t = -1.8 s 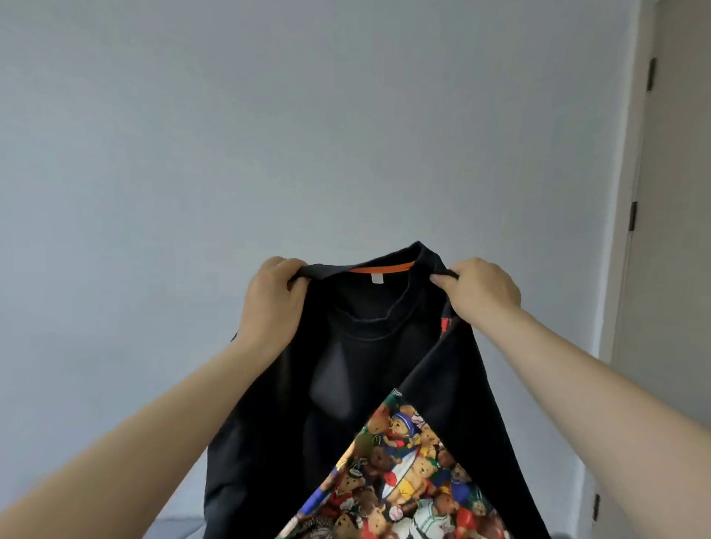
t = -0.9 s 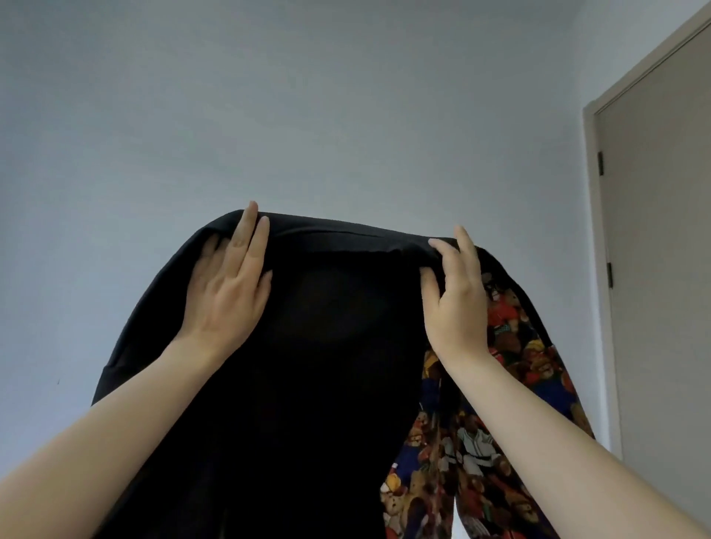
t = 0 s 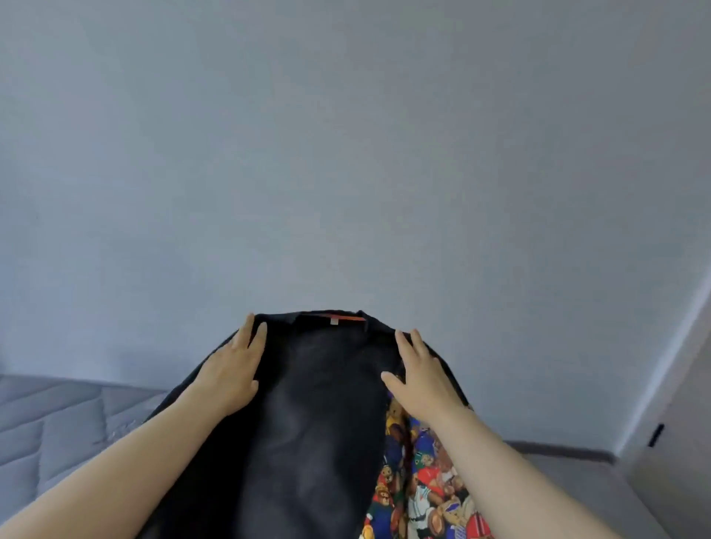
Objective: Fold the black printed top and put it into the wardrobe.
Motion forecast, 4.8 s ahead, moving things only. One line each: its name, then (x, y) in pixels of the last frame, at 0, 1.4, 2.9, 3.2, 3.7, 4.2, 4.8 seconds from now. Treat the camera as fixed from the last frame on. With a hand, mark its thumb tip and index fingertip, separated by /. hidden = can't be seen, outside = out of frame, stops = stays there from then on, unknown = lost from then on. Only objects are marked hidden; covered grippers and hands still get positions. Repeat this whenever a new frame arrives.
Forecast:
black sweatshirt with teddy bear print: (317, 456) outside (212, 521) (200, 538) outside outside outside
left hand: (259, 374)/(266, 314) (342, 496)/(335, 472) (120, 460)/(89, 458) (155, 535)/(156, 514) outside outside outside
right hand: (381, 366)/(399, 325) (421, 475)/(434, 484) (163, 428)/(177, 417) (218, 508)/(210, 503) outside outside outside

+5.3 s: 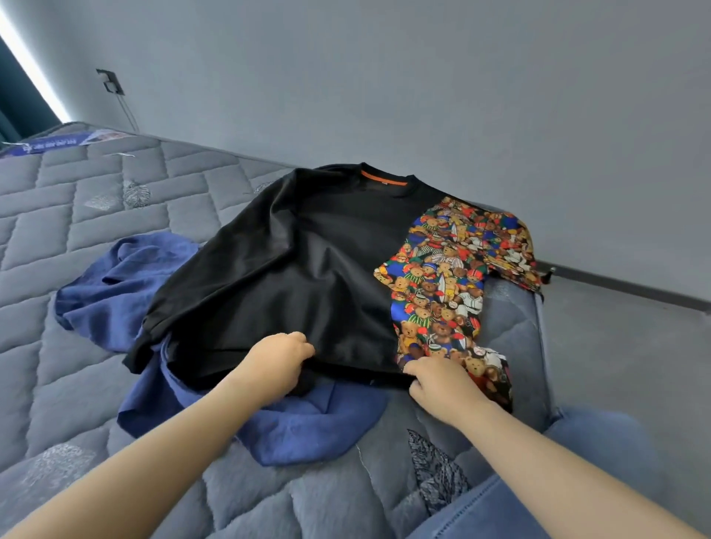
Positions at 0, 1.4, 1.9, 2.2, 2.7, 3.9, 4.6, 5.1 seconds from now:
black sweatshirt with teddy bear print: (344, 278) (378, 269) (395, 257) (408, 251) (403, 243) (365, 252) (358, 271) (344, 274)
left hand: (295, 352)/(308, 349) (496, 274)/(496, 264) (498, 270)/(493, 269) (498, 270)/(495, 267) (482, 256)/(481, 243) (419, 214)/(418, 217) (334, 216)/(329, 207) (302, 214)/(299, 209)
right hand: (417, 380)/(417, 385) (536, 300)/(527, 301) (561, 277)/(553, 278) (597, 279)/(592, 277) (587, 185)/(572, 195) (479, 263)/(495, 229) (448, 267)/(454, 244) (379, 246)/(382, 225)

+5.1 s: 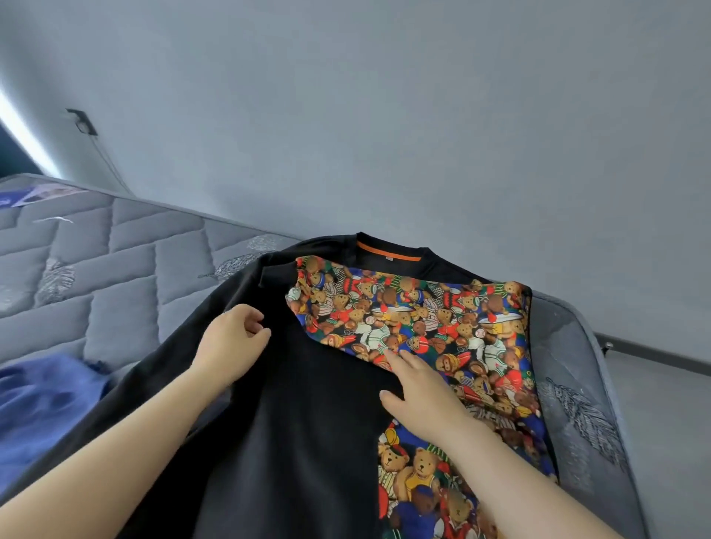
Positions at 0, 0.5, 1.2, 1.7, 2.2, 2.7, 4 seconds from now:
black sweatshirt with teddy bear print: (333, 395) (317, 412) (287, 407) (289, 401) (299, 400) (305, 407) (324, 392)
left hand: (266, 330)/(263, 320) (179, 367)/(160, 375) (125, 279)/(138, 297) (211, 298)/(194, 270) (182, 392)/(164, 389) (281, 338)/(289, 353) (213, 352)/(197, 330)
right hand: (380, 384)/(387, 341) (286, 376)/(291, 331) (268, 375)/(276, 328) (300, 371)/(310, 323) (297, 394)/(305, 364) (383, 365)/(404, 368) (315, 336)/(325, 292)

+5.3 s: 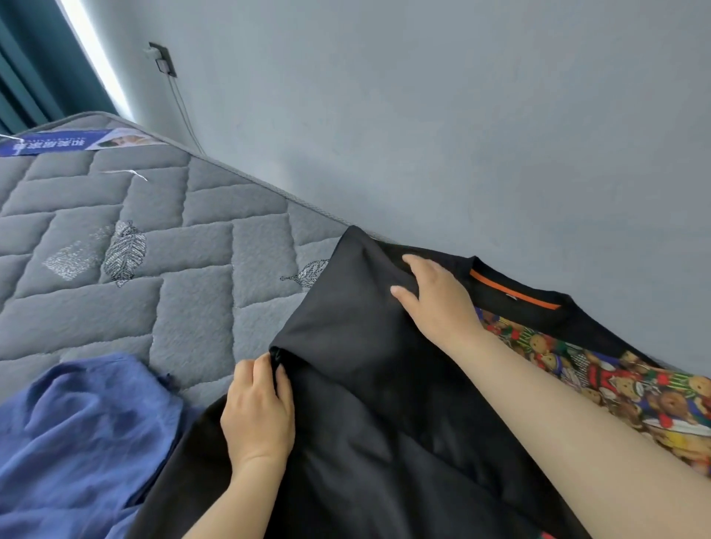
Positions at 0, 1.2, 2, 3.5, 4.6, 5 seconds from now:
black sweatshirt with teddy bear print: (417, 422) (478, 447) (468, 444) outside outside outside
left hand: (277, 370)/(271, 364) (510, 442)/(453, 367) (512, 441)/(454, 370) outside outside outside
right hand: (393, 283)/(407, 253) (621, 409)/(633, 375) (592, 392)/(620, 384) outside outside (204, 469)/(241, 425)

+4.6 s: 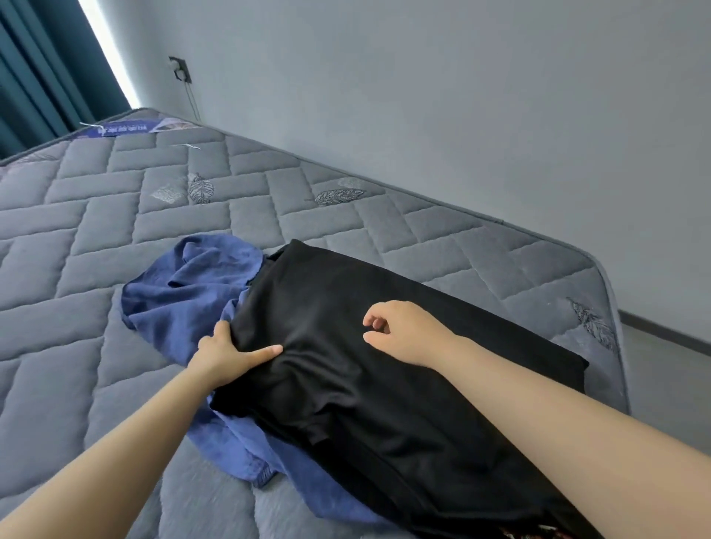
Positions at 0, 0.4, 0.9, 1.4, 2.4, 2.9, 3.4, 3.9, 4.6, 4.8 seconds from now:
black sweatshirt with teddy bear print: (389, 389) (354, 376) (354, 354) (400, 343) (527, 449) (511, 441) (504, 441) (497, 435) (601, 357) outside
left hand: (282, 348)/(228, 329) (284, 349)/(239, 335) (285, 346)/(244, 333) (285, 315)/(260, 297) (625, 483)/(601, 454) (522, 416)/(505, 397) (506, 422)/(469, 369) (488, 413)/(445, 353) (543, 303)/(518, 291) outside/(700, 195)
right hand: (365, 332)/(364, 324) (292, 259)/(303, 251) (283, 259)/(296, 250) (342, 198)/(350, 191) (672, 383)/(660, 372) (588, 418)/(584, 424) (608, 459)/(599, 459) (589, 472)/(590, 450) (694, 364)/(684, 353) outside

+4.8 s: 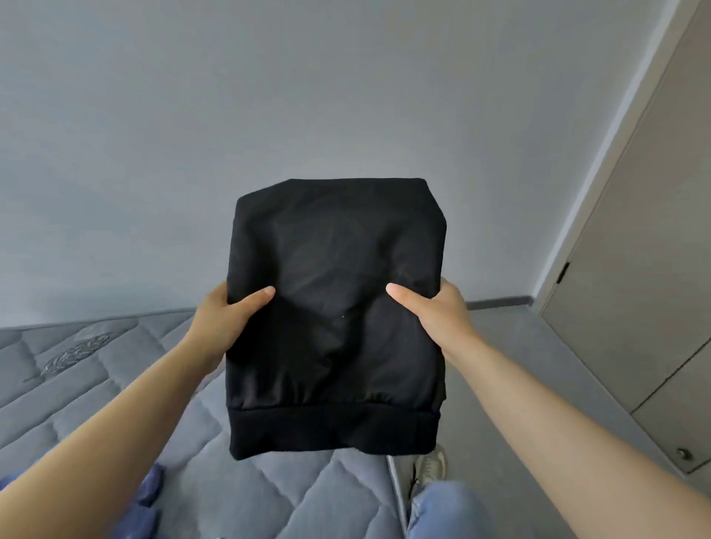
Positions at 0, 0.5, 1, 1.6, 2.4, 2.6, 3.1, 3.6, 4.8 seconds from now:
black sweatshirt with teddy bear print: (336, 317) (530, 196) outside hidden hidden hidden hidden hidden hidden
left hand: (274, 286)/(264, 278) (491, 161)/(478, 158) outside unknown
right hand: (388, 283)/(397, 276) (589, 179)/(588, 182) outside unknown

